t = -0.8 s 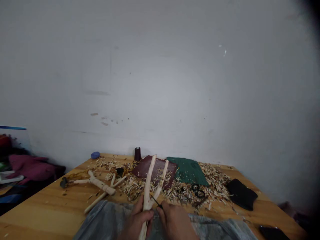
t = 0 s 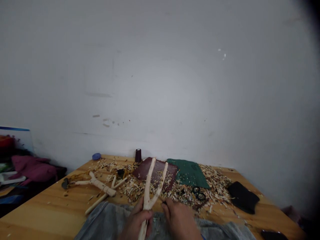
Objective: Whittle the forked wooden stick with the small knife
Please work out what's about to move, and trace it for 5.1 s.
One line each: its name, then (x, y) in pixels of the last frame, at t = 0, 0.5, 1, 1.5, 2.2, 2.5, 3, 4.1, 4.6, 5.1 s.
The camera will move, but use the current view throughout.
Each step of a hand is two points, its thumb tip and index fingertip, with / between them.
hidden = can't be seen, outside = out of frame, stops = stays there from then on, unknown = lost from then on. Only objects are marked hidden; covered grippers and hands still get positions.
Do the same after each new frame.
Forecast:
small dark knife: (162, 200) (158, 203) (158, 204) (158, 205) (158, 204) (166, 198) (165, 195) (167, 195) (163, 200) (162, 201)
left hand: (152, 212)/(153, 210) (151, 210)/(151, 209) (151, 211)/(151, 212) (150, 210)/(151, 209) (151, 211)/(151, 210) (151, 211)/(153, 207) (151, 212)/(151, 211) (154, 217)/(155, 209) (153, 220)/(156, 205) (153, 222)/(156, 202)
right hand: (167, 204)/(167, 205) (163, 209)/(163, 213) (163, 208)/(162, 212) (162, 209)/(162, 214) (164, 208)/(164, 212) (168, 202)/(169, 206) (170, 200)/(170, 205) (170, 200)/(171, 205) (167, 203)/(167, 208) (165, 206)/(164, 210)

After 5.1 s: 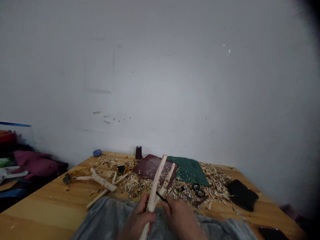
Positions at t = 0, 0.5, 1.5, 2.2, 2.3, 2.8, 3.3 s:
small dark knife: (162, 197) (161, 198) (159, 199) (161, 198) (168, 191) (162, 195) (158, 200)
left hand: (153, 217)/(156, 198) (155, 215)/(157, 198) (152, 210)/(153, 205) (152, 210)/(153, 207) (152, 211)/(153, 210) (150, 208)/(153, 209) (149, 206)/(152, 210)
right hand: (165, 203)/(164, 206) (164, 203)/(163, 205) (163, 204)/(163, 207) (166, 202)/(165, 203) (170, 197)/(169, 199) (167, 200)/(165, 202) (162, 204)/(161, 206)

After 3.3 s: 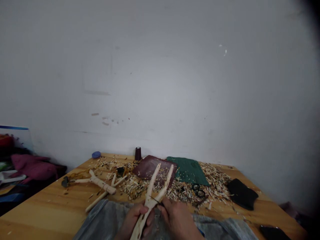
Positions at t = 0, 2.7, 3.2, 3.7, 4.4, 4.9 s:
pale forked wooden stick: (149, 204) hidden hidden hidden (163, 211) (158, 215)
small dark knife: (158, 201) hidden (168, 200) (167, 198) (170, 198) (158, 218)

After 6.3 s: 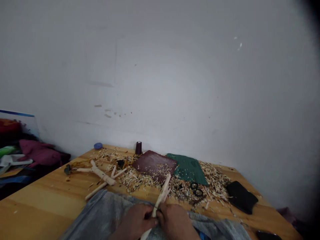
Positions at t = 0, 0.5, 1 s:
small dark knife: (158, 209) (168, 196) hidden
left hand: (154, 221)/(153, 224) (155, 225)/(152, 228) (149, 190)/(150, 195)
right hand: (161, 210)/(161, 211) (169, 199)/(169, 201) (168, 201)/(167, 202)

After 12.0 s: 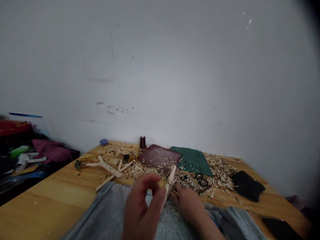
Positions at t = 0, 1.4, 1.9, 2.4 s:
pale forked wooden stick: (166, 194) (162, 199) (162, 202) (162, 202)
left hand: (159, 186)/(158, 181) (164, 214)/(170, 199) (165, 217)/(170, 205) (162, 217)/(170, 204)
right hand: (175, 192)/(175, 192) (169, 194)/(168, 194) (173, 191)/(171, 191) (176, 190)/(173, 190)

